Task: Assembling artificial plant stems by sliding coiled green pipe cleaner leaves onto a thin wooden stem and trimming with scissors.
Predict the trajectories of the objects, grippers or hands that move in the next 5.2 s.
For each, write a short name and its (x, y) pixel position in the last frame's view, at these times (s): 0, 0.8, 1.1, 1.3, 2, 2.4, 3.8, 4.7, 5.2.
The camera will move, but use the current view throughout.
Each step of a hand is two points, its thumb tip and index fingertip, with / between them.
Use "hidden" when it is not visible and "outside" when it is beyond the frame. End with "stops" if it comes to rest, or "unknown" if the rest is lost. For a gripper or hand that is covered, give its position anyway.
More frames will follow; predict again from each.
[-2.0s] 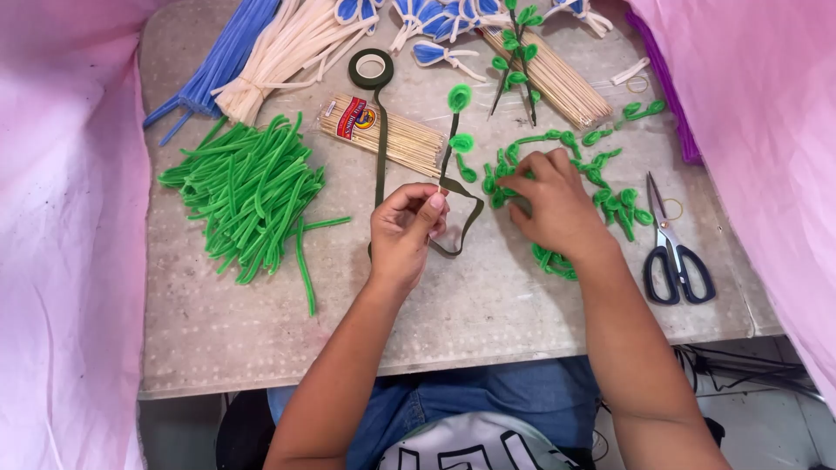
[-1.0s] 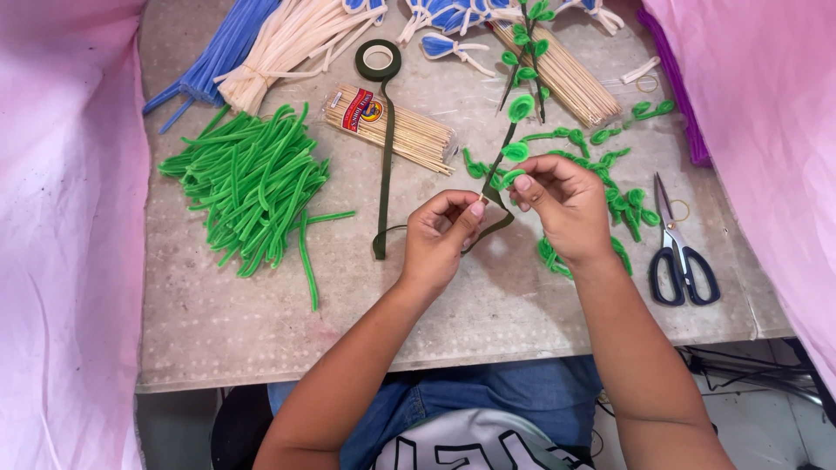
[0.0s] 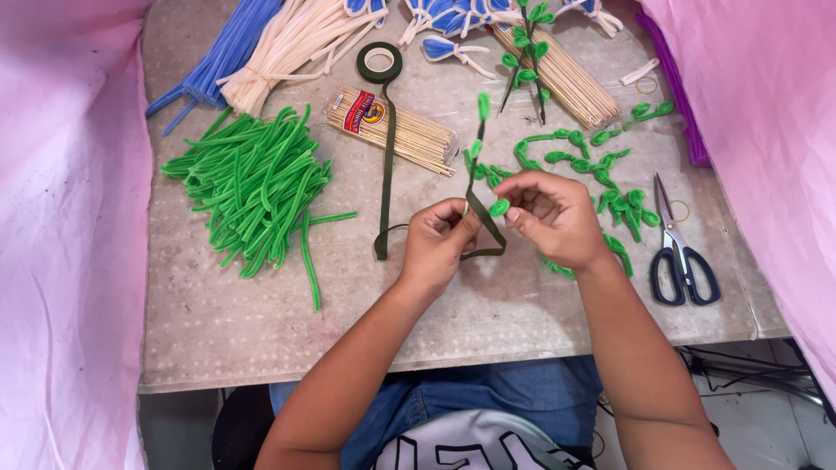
wooden stem with green leaves: (474, 159) (472, 161) (504, 165) (506, 167) (507, 168) (505, 167) (514, 164) (492, 160) (496, 162)
green pipe cleaner leaf: (499, 208) (496, 194) (529, 163) (507, 182) (509, 186) (511, 181) (500, 191) (483, 187) (481, 186)
left hand: (481, 214)/(483, 220) (478, 206)/(478, 206) (482, 205)/(496, 214) (486, 205)/(498, 215) (479, 204)/(495, 217) (480, 204)/(496, 207) (486, 210)/(492, 203) (475, 202)/(482, 209) (481, 206)/(486, 213)
right hand: (506, 211)/(499, 193) (494, 202)/(487, 195) (526, 169)/(517, 165) (522, 178)/(515, 173) (514, 178)/(503, 180) (513, 183)/(504, 185) (499, 193)/(498, 181) (493, 195)/(491, 196) (492, 191)/(491, 196)

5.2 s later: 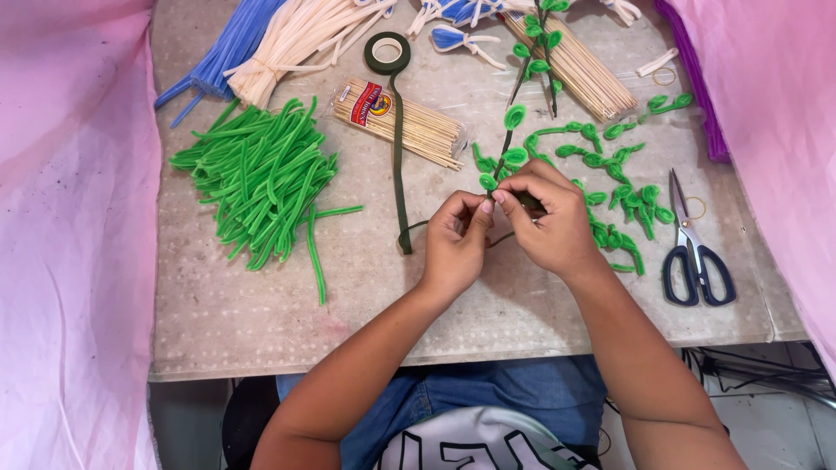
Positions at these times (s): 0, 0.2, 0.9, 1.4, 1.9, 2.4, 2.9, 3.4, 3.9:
wooden stem with green leaves: (503, 157) (503, 157) (492, 154) (504, 155) (510, 165) (509, 182) (531, 163) (525, 156) (527, 166)
green pipe cleaner leaf: (487, 181) (488, 183) (488, 184) (489, 187) (493, 197) (510, 211) (521, 188) (513, 189) (523, 187)
left hand: (487, 201)/(492, 209) (488, 202)/(491, 209) (479, 198)/(487, 204) (489, 203)/(501, 216) (489, 216)/(500, 237) (499, 233)/(523, 252) (498, 218)/(498, 210) (490, 212)/(499, 212) (505, 226)/(507, 227)
right hand: (498, 186)/(497, 192) (496, 186)/(495, 192) (500, 185)/(496, 191) (498, 190)/(499, 197) (503, 204)/(493, 206) (502, 213)/(494, 227) (522, 188)/(520, 198) (513, 195)/(509, 200) (507, 209)/(517, 210)

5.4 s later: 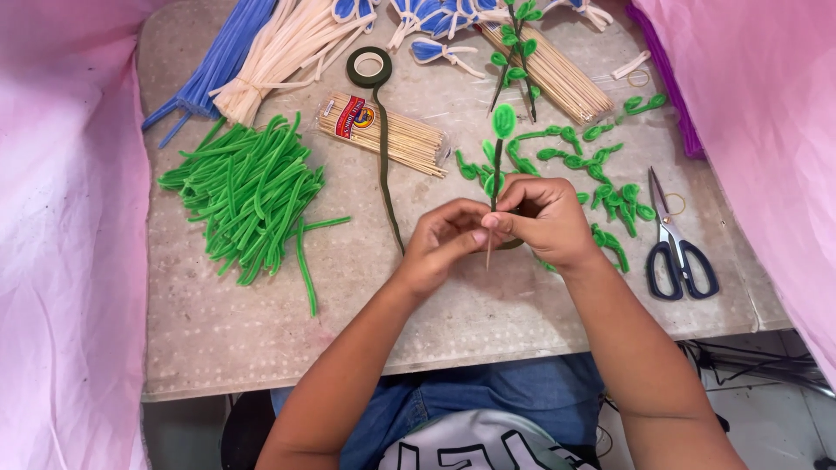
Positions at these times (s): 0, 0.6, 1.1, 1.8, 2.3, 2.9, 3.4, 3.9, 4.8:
wooden stem with green leaves: (496, 183) (469, 203) (460, 194) (483, 193) (496, 165) (512, 171) (513, 166) (511, 165) (449, 143)
green pipe cleaner leaf: (492, 185) (464, 212) (460, 205) (469, 206) (503, 176) (494, 182) (498, 186) (492, 175) (438, 141)
left hand: (489, 234)/(496, 212) (466, 216)/(463, 198) (452, 203)/(452, 199) (464, 209)/(464, 196) (478, 215)/(492, 222) (491, 239)/(503, 242) (490, 227)/(499, 233) (489, 228)/(501, 231) (452, 199)/(461, 194)
right hand: (485, 220)/(498, 217) (465, 241)/(476, 247) (462, 228)/(468, 242) (480, 232)/(471, 240) (487, 204)/(476, 209) (487, 225)/(489, 231) (493, 214)/(505, 213) (489, 209)/(499, 214) (515, 195)/(512, 186)

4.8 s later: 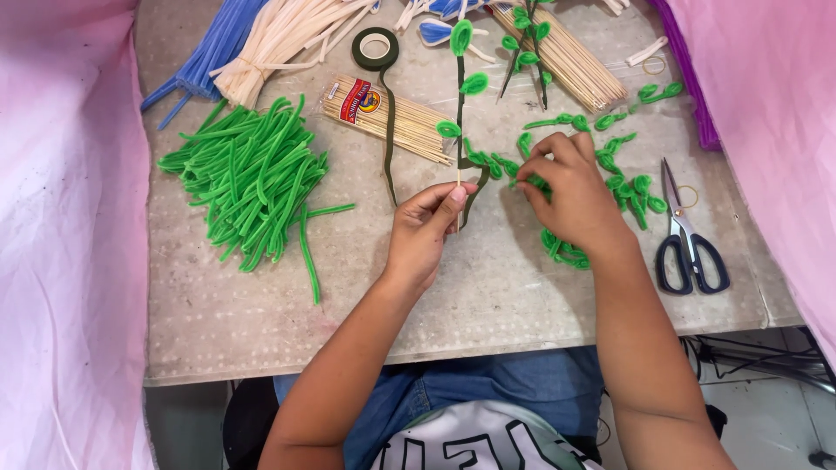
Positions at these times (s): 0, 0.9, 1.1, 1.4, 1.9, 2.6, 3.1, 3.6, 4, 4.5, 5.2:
wooden stem with green leaves: (460, 131) (478, 148) (465, 145) (470, 145) (496, 153) (480, 149) (480, 152) (483, 141) stops
green pipe cleaner leaf: (448, 129) (470, 145) (456, 145) (458, 146) (480, 159) (473, 155) stops
green pipe cleaner leaf: (536, 181) (498, 189) (490, 192) (488, 192) (516, 166) (503, 180) (499, 182) (498, 180) (491, 185) (490, 186) (485, 188)
dark green floral tape: (389, 180) (389, 180) (389, 180) (389, 180) (389, 180) (389, 192) (390, 193) (389, 198) stops
left hand: (461, 190)/(470, 184) (492, 208)/(490, 200) (493, 205)/(492, 201) (493, 211)/(494, 208) (505, 222)/(506, 217) (494, 214)/(493, 210) (499, 220)/(503, 216) (480, 208)/(495, 203) (470, 204)/(492, 208) (469, 206)/(491, 208) (461, 201)/(481, 215)
right hand: (525, 187)/(522, 177) (507, 182)/(505, 176) (505, 184)/(507, 183) (490, 193)/(494, 175) (520, 160)/(522, 155) (508, 176)/(503, 174) (498, 179)/(498, 176) (503, 175)/(499, 177) (493, 184)/(495, 182) (492, 184)/(494, 181) (482, 193)/(485, 182)

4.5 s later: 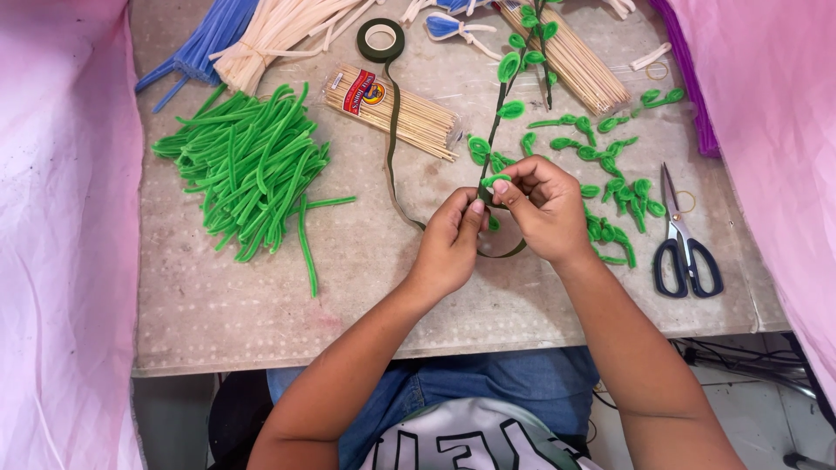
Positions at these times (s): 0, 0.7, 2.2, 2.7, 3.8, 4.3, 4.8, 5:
wooden stem with green leaves: (491, 137) (488, 135) (492, 135) (492, 135) (511, 137) (547, 181) (548, 162) (546, 154)
green pipe cleaner leaf: (478, 148) (475, 148) (476, 146) (474, 147) (511, 158) (543, 197) (542, 172) (541, 181)
green pipe cleaner leaf: (495, 181) (490, 183) (488, 177) (487, 180) (501, 196) (514, 234) (514, 208) (498, 186)
dark green floral tape: (393, 191) (392, 192) (391, 194) (392, 196) (388, 195) (393, 186) (394, 175) (393, 174)
left hand: (474, 201)/(495, 203) (465, 196)/(485, 210) (479, 201)/(487, 213) (469, 194)/(484, 214) (482, 204)/(487, 236) (495, 247)/(500, 242) (501, 221)/(490, 215) (495, 209)/(494, 213)
right hand: (497, 179)/(498, 177) (486, 188)/(490, 177) (485, 184)/(488, 192) (485, 186)/(487, 195) (497, 191)/(494, 191) (505, 227)/(496, 222) (513, 197)/(503, 196) (513, 195)/(506, 194)

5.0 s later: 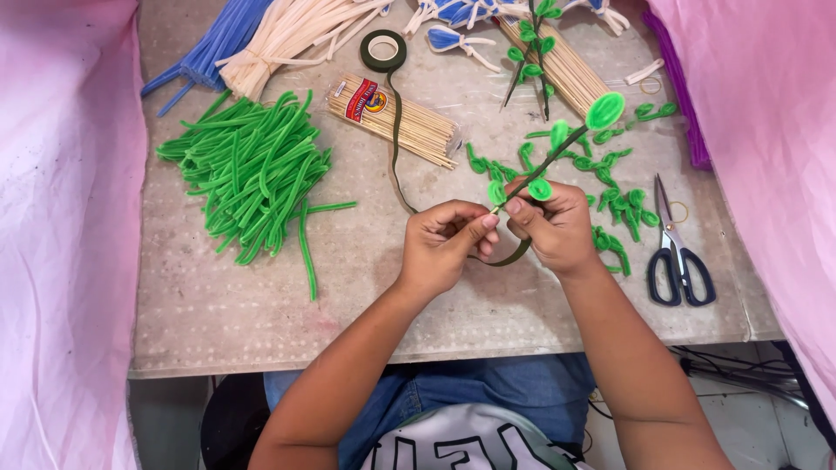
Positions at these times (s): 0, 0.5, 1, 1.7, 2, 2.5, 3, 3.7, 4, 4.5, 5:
wooden stem with green leaves: (545, 163) (531, 152) (520, 135) (543, 153) (527, 142) (540, 145) (548, 147) (535, 135) (541, 140) (548, 155) (548, 149)
green pipe cleaner leaf: (539, 189) (516, 166) (499, 152) (527, 151) (518, 166) (525, 146) (533, 153) (517, 136) (527, 141) (545, 178) (550, 163)
green pipe cleaner leaf: (498, 193) (520, 202) (507, 173) (526, 185) (494, 174) (522, 174) (508, 179) (521, 167) (511, 165) (505, 196) (520, 194)
dark green floral tape: (396, 180) (397, 181) (396, 180) (396, 178) (413, 179) (428, 179) (435, 176) (428, 177) (427, 177) (439, 171) (440, 170)
left hand: (494, 216)/(493, 220) (494, 216)/(503, 231) (486, 207)/(497, 212) (485, 205)/(497, 218) (482, 207)/(496, 235) (485, 208)/(494, 232) (503, 226)/(514, 242) (478, 207)/(493, 229) (476, 202)/(488, 210) (478, 208)/(486, 243) (494, 217)/(509, 223)
right hand: (512, 203)/(505, 202) (497, 217)/(491, 216) (504, 200)/(500, 199) (500, 202)/(506, 204) (495, 208)/(484, 199) (498, 202)/(500, 200) (493, 221)/(499, 226) (506, 202)/(501, 197) (500, 202)/(501, 196) (493, 211)/(484, 208) (496, 215)/(511, 213)

